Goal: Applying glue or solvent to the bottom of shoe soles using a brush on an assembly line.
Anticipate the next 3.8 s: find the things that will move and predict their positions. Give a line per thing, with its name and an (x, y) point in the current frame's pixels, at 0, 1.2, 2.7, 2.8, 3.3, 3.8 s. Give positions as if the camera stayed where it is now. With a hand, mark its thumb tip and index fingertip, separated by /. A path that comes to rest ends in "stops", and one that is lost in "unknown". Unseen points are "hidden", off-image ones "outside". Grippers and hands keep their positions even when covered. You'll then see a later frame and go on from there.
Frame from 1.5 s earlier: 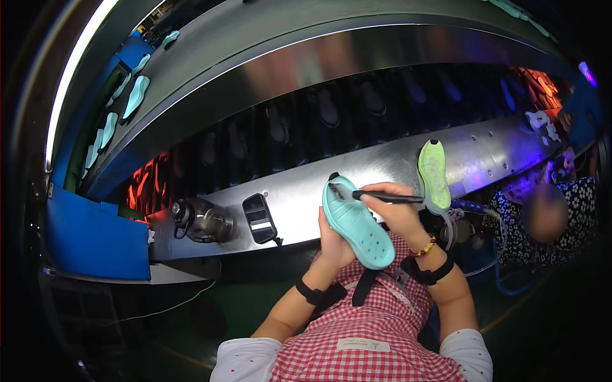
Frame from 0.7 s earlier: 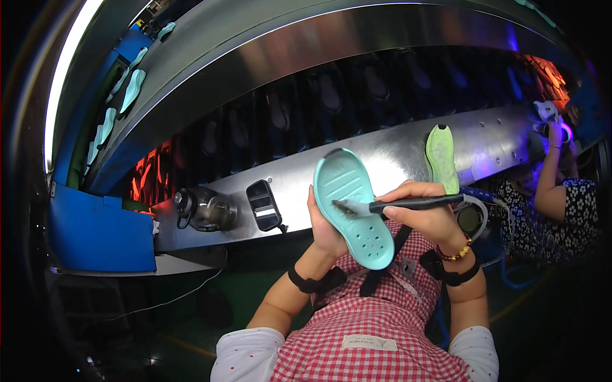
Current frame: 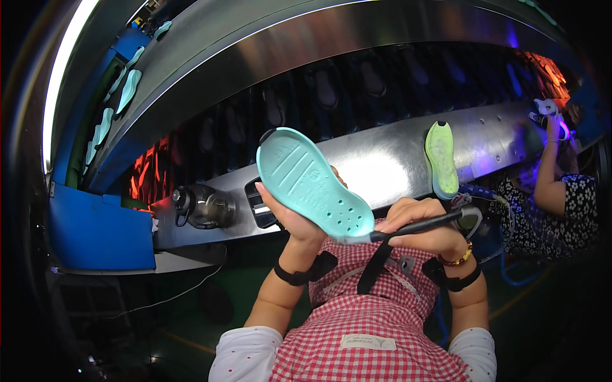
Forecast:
black-handled glue brush: (413, 227) (416, 237) (403, 227) (400, 253) (400, 220) (394, 237)
turquoise shoe sole: (312, 186) (373, 217) (327, 190) (321, 188) (323, 179) (339, 163)
left hand: (257, 186)/(315, 155) (343, 203)/(367, 206) (273, 179)/(332, 156) (266, 179)/(324, 154) (276, 166)/(327, 145) (302, 179)/(341, 155)
right hand: (392, 243)/(384, 229) (411, 249)/(400, 238) (390, 237)/(385, 220) (388, 264)/(380, 251) (398, 229)/(390, 218) (383, 246)/(374, 235)

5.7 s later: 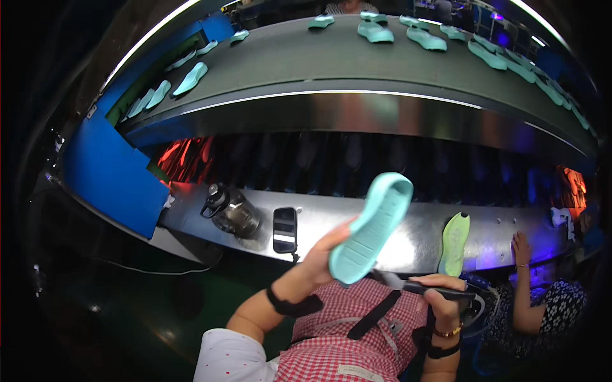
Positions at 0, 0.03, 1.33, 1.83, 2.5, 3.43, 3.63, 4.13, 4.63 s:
black-handled glue brush: (421, 287) (434, 283) (451, 273) (501, 292) (525, 294) (510, 304) (499, 319) (482, 290) (500, 332)
turquoise shoe sole: (373, 229) (367, 218) hidden hidden hidden (172, 43) stops
turquoise shoe sole: (376, 33) (376, 33) hidden hidden hidden (415, 314) (444, 329) (442, 315) (438, 315)
left hand: (350, 229)/(371, 216) (339, 217)/(363, 203) outside outside outside (386, 312)/(409, 296) (397, 301)/(456, 297) (406, 290)/(452, 284) (391, 282)/(452, 281)
right hand: (424, 290)/(421, 275) (435, 288)/(430, 274) (444, 263)/(439, 262) (508, 281)/(503, 273) (527, 302)/(524, 285) (519, 300)/(507, 295) (496, 324)/(494, 308) (474, 295)/(472, 282) (486, 343)/(486, 330)

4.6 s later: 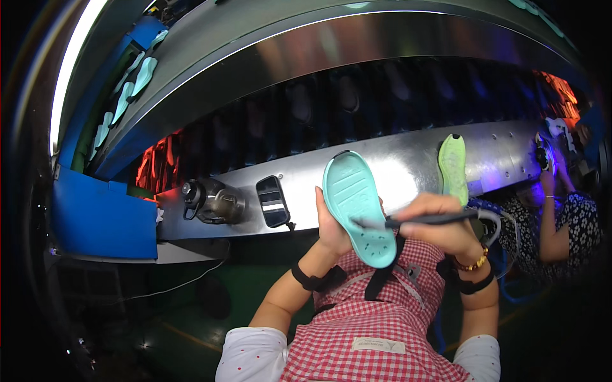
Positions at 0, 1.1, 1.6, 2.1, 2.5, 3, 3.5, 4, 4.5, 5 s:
black-handled glue brush: (416, 221) (414, 235) (414, 234) (435, 251) (426, 235) (407, 215) (401, 228) (409, 230) (403, 230) (403, 238)
turquoise shoe sole: (358, 208) (326, 184) (384, 177) (383, 215) (364, 213) (351, 208) (350, 204) (328, 180) (353, 160) (358, 150)
left hand: (316, 187)/(368, 182) (272, 182)/(336, 154) (340, 185)/(372, 180) (360, 208)/(376, 210) (324, 204)/(356, 208) (316, 181)/(370, 178) (304, 182)/(363, 170) (273, 173)/(339, 148) (319, 180)/(353, 156) (312, 167)/(354, 151)
right hand: (403, 230)/(397, 216) (404, 244)/(398, 231) (403, 250)/(398, 236) (422, 260)/(412, 250) (418, 248)/(414, 235) (392, 223)/(390, 210) (390, 237)/(387, 223) (404, 247)/(398, 234) (396, 236)/(391, 224) (394, 249)/(389, 238)

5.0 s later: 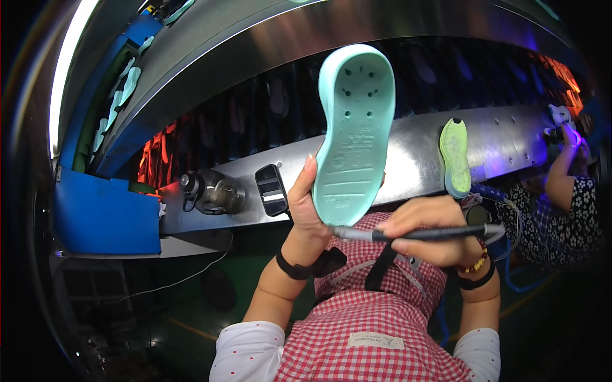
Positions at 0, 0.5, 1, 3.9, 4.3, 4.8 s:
black-handled glue brush: (409, 234) (425, 240) (430, 218) hidden hidden (464, 179)
turquoise shoe sole: (354, 137) (394, 205) (375, 191) (147, 67) stops
left hand: (302, 156)/(349, 135) (372, 192)/(389, 190) (357, 183)/(375, 176) unknown
right hand: (399, 247)/(394, 235) (420, 256)/(404, 251) (422, 228)/(412, 216) unknown

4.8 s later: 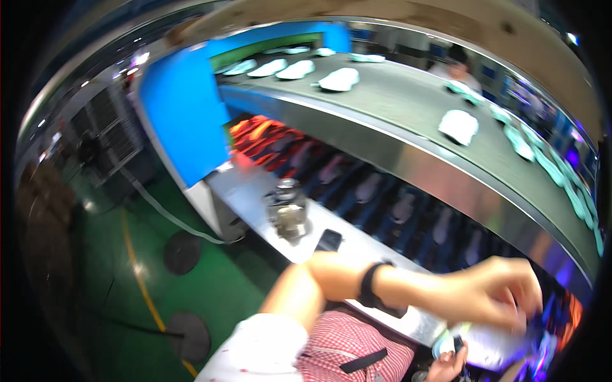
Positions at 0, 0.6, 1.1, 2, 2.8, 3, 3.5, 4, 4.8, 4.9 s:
black-handled glue brush: (458, 346) (451, 357) (457, 348) (419, 354) (442, 340) (430, 358) (430, 357) (440, 344) (449, 367) (441, 363)
turquoise shoe sole: (459, 126) (478, 144) (408, 221) (405, 303) (418, 311) (418, 301) (412, 283) (433, 279) (428, 333) (423, 332)
left hand: (519, 325)/(529, 308) (469, 156)/(464, 146) (395, 221)/(417, 236) (397, 271)/(421, 291) (409, 273)/(439, 296) (405, 267)/(437, 288) (395, 250)/(438, 268) (407, 269)/(439, 282) (430, 316)/(425, 327) (426, 314)/(425, 324)
right hand: (475, 360)/(479, 352) (449, 358)/(456, 352) (456, 349)/(461, 342) (410, 351)/(413, 342) (427, 346)/(436, 335) (422, 358)/(430, 346) (421, 360)/(429, 349) (436, 348)/(439, 337) (437, 367)/(439, 359) (433, 369)/(436, 360)

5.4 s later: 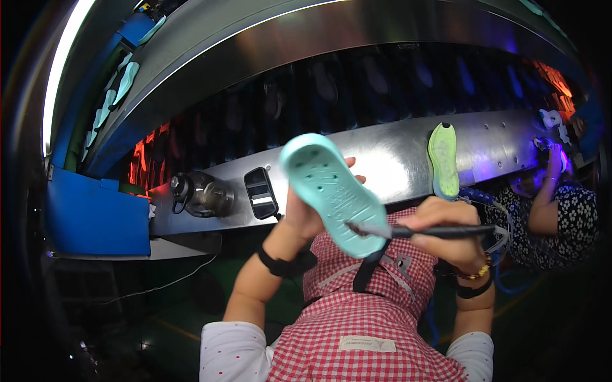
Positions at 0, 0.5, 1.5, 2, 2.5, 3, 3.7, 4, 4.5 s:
black-handled glue brush: (421, 231) (416, 232) (405, 226) (412, 222) (424, 251) (432, 228) (407, 193) (453, 184) (441, 186)
turquoise shoe sole: (336, 196) (336, 194) (346, 154) (349, 138) (387, 199) (370, 198) (368, 174) (262, 92) (149, 54)
left hand: (290, 160)/(343, 156) (284, 171)/(342, 154) (306, 171)/(341, 144) (305, 156)/(336, 130) (366, 182)/(384, 179) (355, 189)/(367, 183) (348, 170)/(364, 159) (215, 108)/(258, 82) (120, 68)/(147, 60)
right hand: (414, 243)/(411, 226) (400, 244)/(393, 229) (397, 234)/(391, 220) (395, 242)/(389, 228) (414, 260)/(397, 252) (424, 237)/(410, 226) (400, 191)/(399, 178) (456, 192)/(450, 179) (444, 189)/(439, 180)

